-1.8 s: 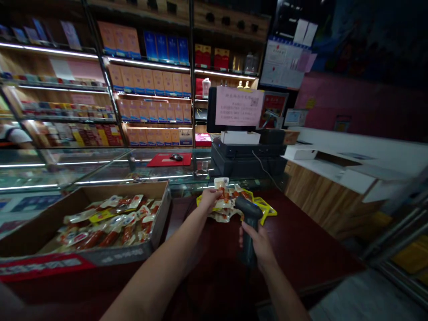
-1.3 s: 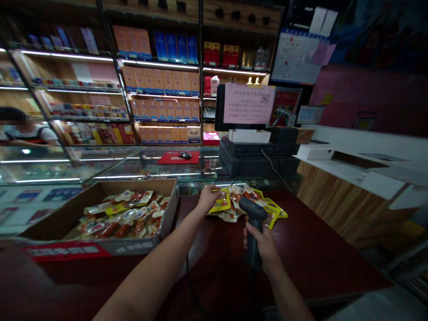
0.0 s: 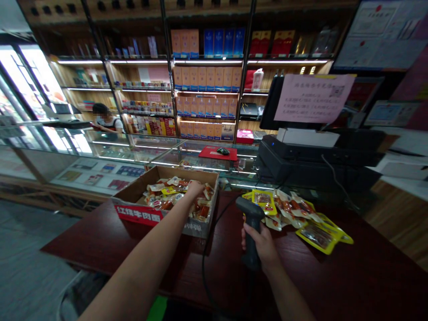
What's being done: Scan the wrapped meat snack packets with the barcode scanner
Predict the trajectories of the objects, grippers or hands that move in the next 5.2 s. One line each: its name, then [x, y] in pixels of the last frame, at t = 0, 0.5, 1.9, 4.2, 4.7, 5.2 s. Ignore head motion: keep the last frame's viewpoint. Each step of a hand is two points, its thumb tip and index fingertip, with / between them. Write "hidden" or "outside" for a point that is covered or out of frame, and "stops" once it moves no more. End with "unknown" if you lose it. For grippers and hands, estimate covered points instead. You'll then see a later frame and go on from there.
dark gray handheld barcode scanner: [251, 225] [257, 225] [325, 244] [259, 228] [262, 235] [251, 248]
white wrapped meat snack packet: [207, 193] [214, 193] [287, 201] hidden hidden hidden
white wrapped meat snack packet: hidden hidden hidden [210, 180] [226, 207] [227, 208]
left hand: [206, 185]/[203, 187] [206, 197]/[201, 202] [278, 199]/[275, 202] [207, 182]/[209, 184] [228, 213]/[228, 213] unknown
right hand: [243, 222]/[244, 219] [248, 222]/[249, 218] [312, 237]/[310, 238] [250, 224]/[251, 221] [253, 233]/[252, 229] [242, 251]/[242, 246]

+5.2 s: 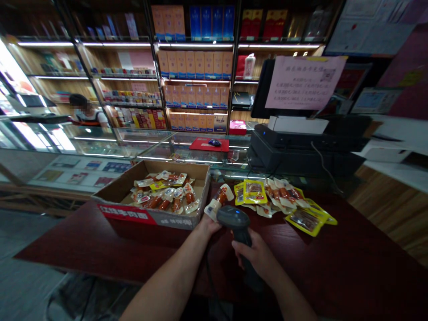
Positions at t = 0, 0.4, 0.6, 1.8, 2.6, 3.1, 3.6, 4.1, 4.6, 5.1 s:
dark gray handheld barcode scanner: [241, 237] [242, 236] [255, 235] [324, 242] [241, 223] [243, 225] [247, 226] [256, 220] [257, 217] [267, 220]
white wrapped meat snack packet: [219, 199] [220, 199] [227, 199] [279, 194] hidden hidden hidden hidden hidden hidden
white wrapped meat snack packet: hidden hidden hidden hidden hidden [178, 191] [205, 183] [219, 195] [220, 196] [228, 197]
right hand: [232, 241]/[232, 236] [233, 240]/[233, 236] [247, 235]/[247, 231] [310, 236]/[310, 239] [232, 221]/[233, 219] [234, 223]/[235, 220] [237, 224]/[239, 220] [246, 219]/[246, 214] [247, 214]/[247, 211] [258, 217]/[258, 214]

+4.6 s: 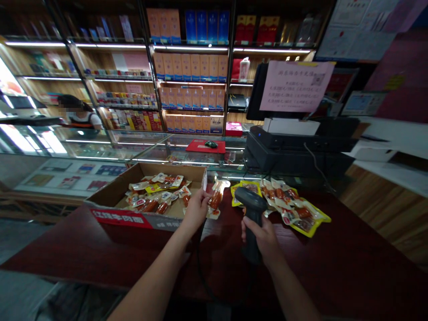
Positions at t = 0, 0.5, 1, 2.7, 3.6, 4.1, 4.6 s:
dark gray handheld barcode scanner: [253, 218] [263, 221] [330, 242] [239, 223] [254, 224] [245, 238] [232, 255]
white wrapped meat snack packet: [216, 198] [224, 199] [285, 191] hidden hidden hidden hidden
white wrapped meat snack packet: hidden hidden hidden hidden [222, 206] [212, 214] [212, 210]
left hand: [208, 198]/[209, 200] [217, 196]/[217, 200] [277, 188]/[279, 189] [173, 180]/[170, 178] [220, 200]/[223, 198] [216, 204]/[224, 206] [217, 204]/[225, 203]
right hand: [243, 215]/[243, 212] [254, 218]/[254, 215] [316, 234]/[316, 242] [230, 221]/[231, 219] [244, 222]/[246, 219] [234, 240]/[235, 237] [222, 263]/[221, 258]

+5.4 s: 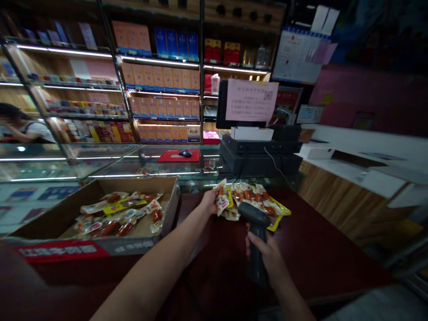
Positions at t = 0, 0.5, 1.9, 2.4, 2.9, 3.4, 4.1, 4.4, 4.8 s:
dark gray handheld barcode scanner: [257, 233] [272, 230] [204, 244] [211, 244] [207, 250] [219, 237] [228, 237] [254, 232] [290, 225]
white wrapped meat snack packet: [221, 203] [240, 193] hidden hidden hidden hidden hidden hidden hidden
white wrapped meat snack packet: [157, 215] [157, 215] [153, 210] [180, 198] [187, 214] [184, 219] [191, 216] [211, 201] [240, 188]
right hand: [247, 231]/[248, 227] [261, 224]/[262, 224] [193, 243]/[198, 240] [200, 244]/[205, 238] [195, 254]/[201, 255] [208, 238]/[212, 232] [217, 236]/[221, 231] [244, 229]/[246, 226] [279, 220]/[280, 224]

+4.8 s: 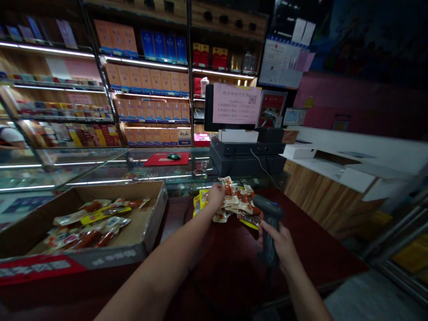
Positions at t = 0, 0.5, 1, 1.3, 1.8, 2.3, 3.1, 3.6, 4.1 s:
dark gray handheld barcode scanner: [270, 224] [241, 232] [198, 241] [192, 241] [193, 245] [201, 242] [200, 246] [218, 238] [266, 234]
white wrapped meat snack packet: [107, 236] [107, 236] [107, 236] [110, 234] [125, 202] [172, 227] [175, 227] [178, 224] [230, 193]
left hand: [224, 190]/[223, 188] [201, 197]/[200, 198] [104, 230]/[104, 225] [97, 244]/[97, 240] [127, 202]/[127, 199] [173, 232]/[172, 221] [175, 233]/[173, 226] [182, 226]/[177, 220] [235, 196]/[227, 186]
right hand: [260, 220]/[262, 223] [231, 229]/[232, 227] [188, 240]/[192, 236] [181, 241]/[186, 237] [183, 245]/[188, 241] [189, 243]/[194, 238] [189, 246]/[194, 242] [207, 237]/[211, 233] [255, 230]/[258, 237]

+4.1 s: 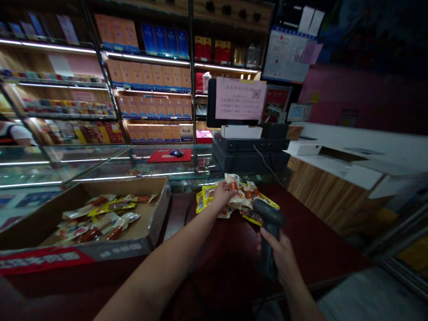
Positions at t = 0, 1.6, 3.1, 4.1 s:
dark gray handheld barcode scanner: [270, 230] [193, 242] [211, 234] [214, 238]
white wrapped meat snack packet: [119, 228] [129, 222] [180, 221] [181, 222]
left hand: [238, 192]/[230, 183] [122, 229]/[122, 225] [181, 228]/[179, 220] [182, 229]/[181, 223]
right hand: [259, 226]/[262, 233] [183, 242]/[188, 240] [200, 235]/[204, 230] [204, 238]/[208, 232]

